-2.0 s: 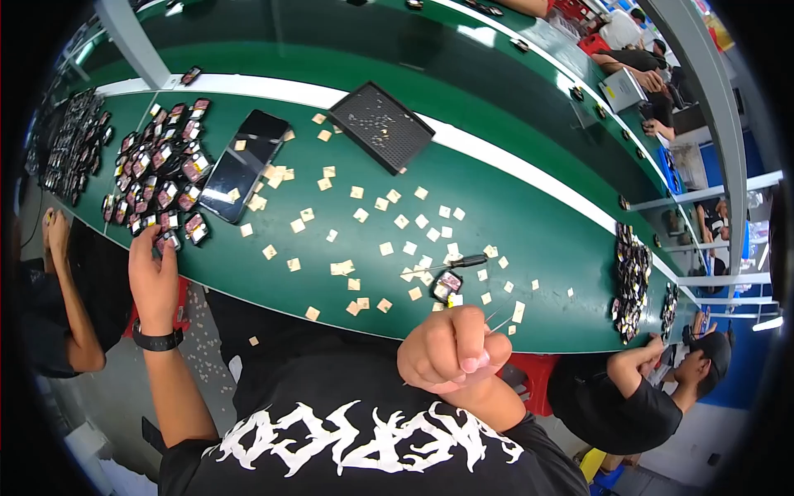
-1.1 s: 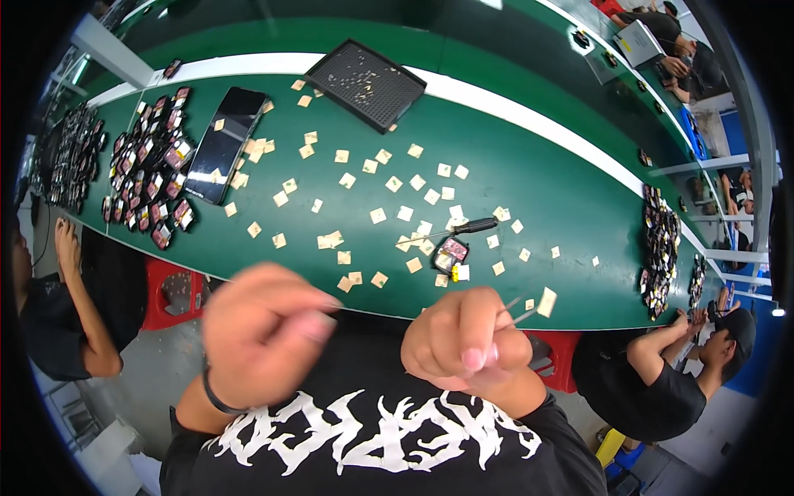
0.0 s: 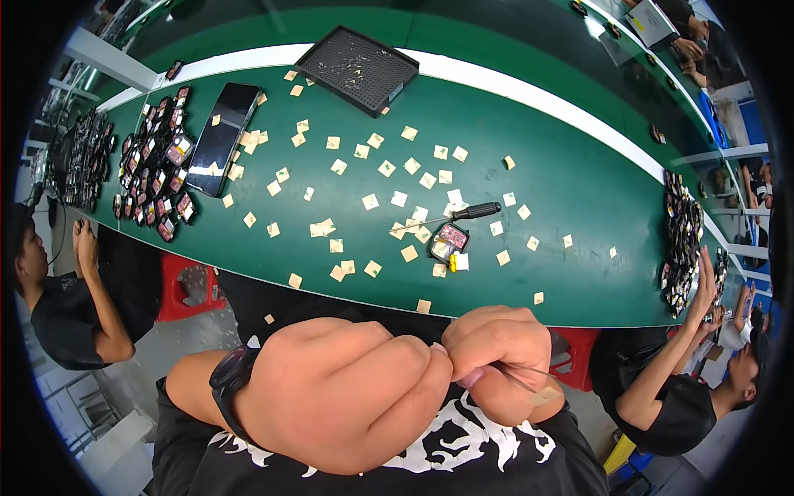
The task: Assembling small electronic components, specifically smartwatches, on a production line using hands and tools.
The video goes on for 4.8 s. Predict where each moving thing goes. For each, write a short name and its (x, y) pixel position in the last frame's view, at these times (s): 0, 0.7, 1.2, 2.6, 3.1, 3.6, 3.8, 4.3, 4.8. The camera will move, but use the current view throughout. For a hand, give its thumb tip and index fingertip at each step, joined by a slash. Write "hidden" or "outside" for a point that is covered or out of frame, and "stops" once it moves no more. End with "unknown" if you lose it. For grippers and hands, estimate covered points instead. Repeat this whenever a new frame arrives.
metal tweezers: (516, 376) (549, 314) (553, 298) (540, 325) hidden hidden hidden (470, 297) (473, 303)
black smartwatch case with pink circuit board: (448, 243) (448, 243) (448, 243) (448, 243) (448, 243) (458, 232) (463, 228) (456, 229) (446, 226)
left hand: (411, 372)/(431, 356) (484, 359)/(498, 344) (523, 339)/(528, 326) (476, 297)/(468, 278) (468, 269)/(462, 223) (464, 243)/(476, 207) (465, 245)/(472, 225) (455, 222)/(472, 186) (435, 218)/(444, 194)
right hand: (460, 363)/(453, 375) (517, 357)/(516, 359) (543, 336)/(543, 344) (522, 352)/(517, 354) (508, 311)/(502, 338) (527, 291)/(521, 315) (532, 289)/(519, 294) (474, 305)/(469, 306) (458, 275)/(465, 277)

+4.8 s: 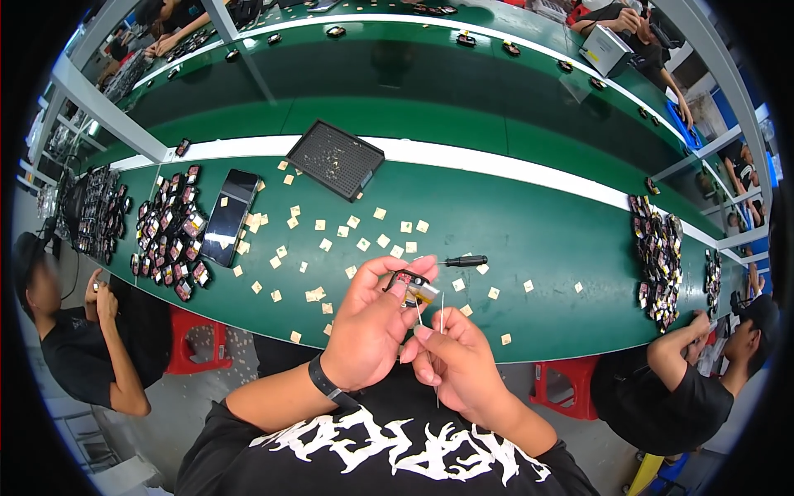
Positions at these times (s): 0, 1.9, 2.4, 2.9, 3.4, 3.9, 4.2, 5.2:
metal tweezers: (439, 347) (444, 320) (447, 324) hidden hidden hidden hidden hidden
black smartwatch case with pink circuit board: (409, 288) (409, 307) (413, 307) (401, 322) (388, 335) (259, 300) (219, 301) (246, 295)
black smartwatch case with pink circuit board: hidden hidden hidden hidden hidden hidden (635, 292) (563, 285)
left hand: (400, 282)/(406, 262) (408, 316)/(406, 299) (409, 319)/(407, 302) (393, 332)/(397, 316) (377, 345)/(386, 327) (253, 308)/(250, 287) (217, 308)/(213, 285) (246, 301)/(242, 291)
right hand: (424, 326)/(432, 327) (426, 317)/(427, 301) (424, 317)/(426, 316) (409, 324)/(417, 315) (397, 340)/(404, 336) (565, 290)/(574, 282) (629, 300)/(642, 292) (565, 306)/(568, 298)

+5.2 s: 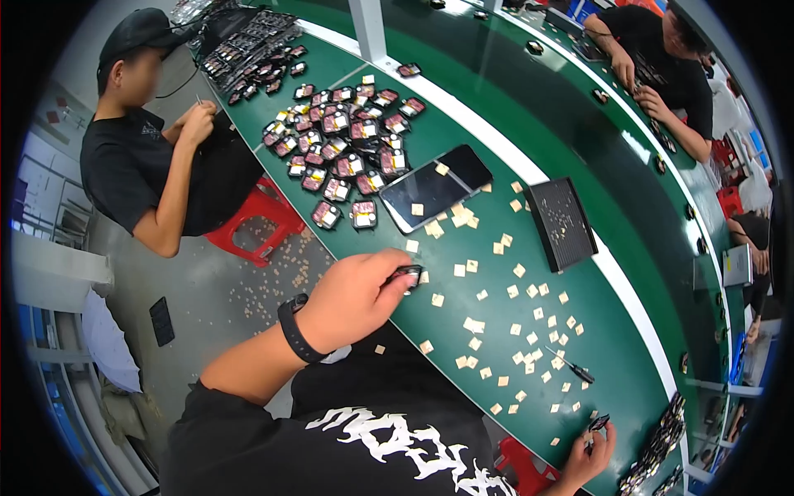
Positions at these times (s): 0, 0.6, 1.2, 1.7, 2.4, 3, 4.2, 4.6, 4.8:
metal tweezers: hidden hidden (547, 360) (506, 383) (501, 407) (498, 404) (503, 394) (507, 394) (490, 395)
black smartwatch case with pink circuit board: (407, 275) (388, 249) (373, 227) stops
black smartwatch case with pink circuit board: (599, 423) (564, 381) (483, 337) (493, 354) (500, 360) (493, 358) stops
left hand: (409, 285)/(410, 271) (387, 224)/(373, 215) (471, 348)/(495, 323) (474, 359)/(497, 344) (479, 350)/(503, 345) (471, 352)/(495, 344) (472, 369)/(482, 358) stops
right hand: (588, 438)/(596, 434) (555, 398)/(563, 394) (539, 368)/(534, 376) (504, 386)/(505, 390) (505, 378)/(506, 383) (497, 379)/(502, 385) (485, 381)/(495, 394) (492, 385)/(510, 370) (490, 391)/(500, 373)

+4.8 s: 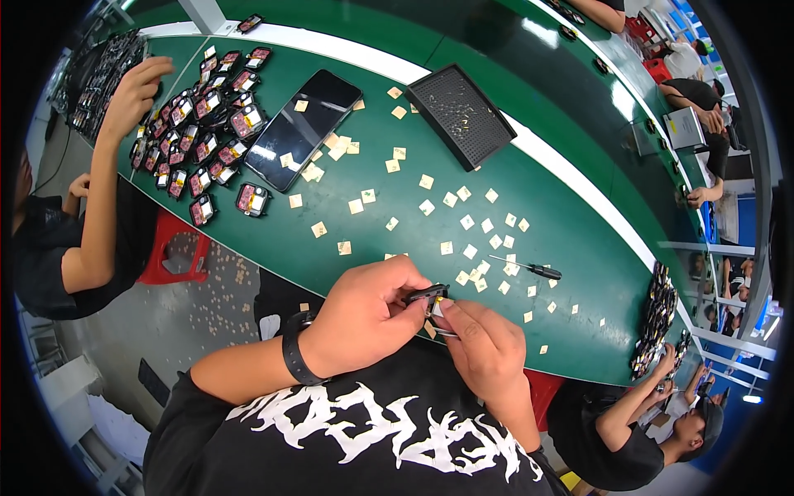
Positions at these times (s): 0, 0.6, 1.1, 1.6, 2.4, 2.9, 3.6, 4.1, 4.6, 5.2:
metal tweezers: (447, 331) (465, 316) hidden hidden hidden hidden hidden hidden hidden hidden
black smartwatch case with pink circuit board: (428, 295) (434, 297) (446, 306) (435, 312) hidden hidden hidden hidden hidden hidden
black smartwatch case with pink circuit board: hidden hidden hidden hidden hidden hidden (634, 321) (473, 294) (477, 291) (486, 309)
left hand: (416, 306)/(422, 293) (421, 309)/(428, 294) (432, 320)/(440, 307) (427, 326)/(445, 308) (203, 171)/(198, 157) (210, 159)/(190, 148) (253, 185)/(231, 167) (463, 295)/(472, 278) (465, 303)/(483, 275) (473, 283)/(494, 273)
right hand: (447, 325)/(446, 305) (440, 313)/(443, 314) (448, 309)/(469, 300) (439, 312)/(440, 308) (630, 345)/(649, 343) (640, 325)/(655, 314) (624, 323)/(643, 314) (479, 325)/(470, 306) (467, 345)/(490, 313) (470, 358)/(484, 330)

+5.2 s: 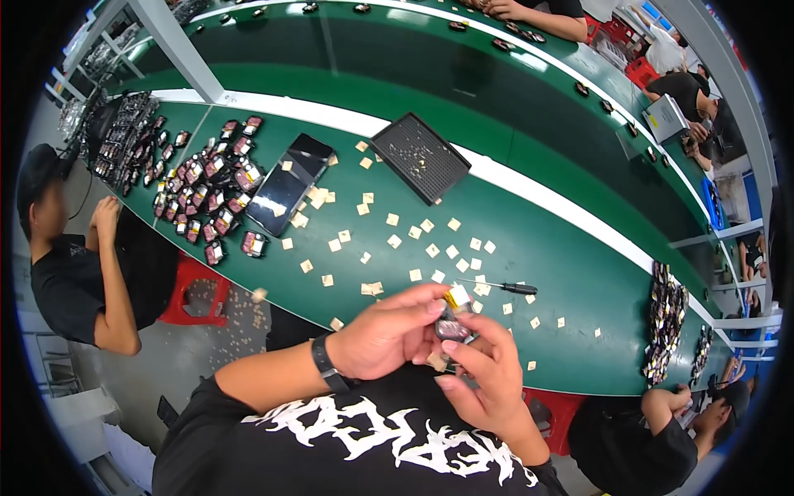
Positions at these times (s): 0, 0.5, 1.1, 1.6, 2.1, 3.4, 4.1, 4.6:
metal tweezers: hidden hidden (460, 336) hidden hidden hidden (481, 364) (425, 369)
black smartwatch case with pink circuit board: (452, 327) (446, 313) (442, 313) (455, 317) (440, 317) (440, 339) (410, 328) (414, 337)
left hand: (437, 304)/(462, 296) (432, 329)/(451, 291) (427, 325)/(442, 299) (433, 332)/(450, 307) (433, 328)/(446, 321) (421, 351)/(446, 326) (404, 341)/(426, 310) (399, 351)/(430, 310)
right hand: (441, 373)/(447, 345) (458, 347)/(478, 366) (444, 337)/(451, 337) (450, 337)/(465, 334) (451, 347)/(463, 333) (438, 343)/(457, 319) (457, 368)/(460, 351) (425, 361)/(424, 328)

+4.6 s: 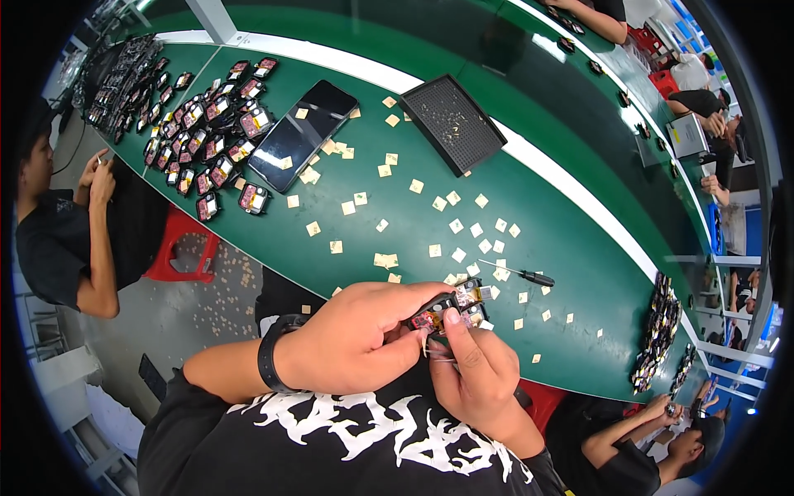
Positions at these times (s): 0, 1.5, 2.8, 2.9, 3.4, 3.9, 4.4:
metal tweezers: (439, 355) (473, 392) (444, 358) (444, 357) (492, 306) hidden hidden
black smartwatch case with pink circuit board: (431, 317) (433, 361) (401, 346) (401, 343) (362, 307) (209, 136) (169, 130)
left hand: (413, 333)/(452, 289) (415, 377)/(464, 328) (393, 360)/(408, 332) (393, 357)/(407, 330) (374, 309)/(370, 302) (208, 131)/(211, 125) (176, 132)/(178, 130)
right hand: (436, 344)/(445, 310) (466, 385)/(479, 374) (439, 370)/(446, 350) (437, 369)/(442, 349) (491, 320)/(498, 312) (460, 327)/(502, 288) (470, 329)/(497, 304)

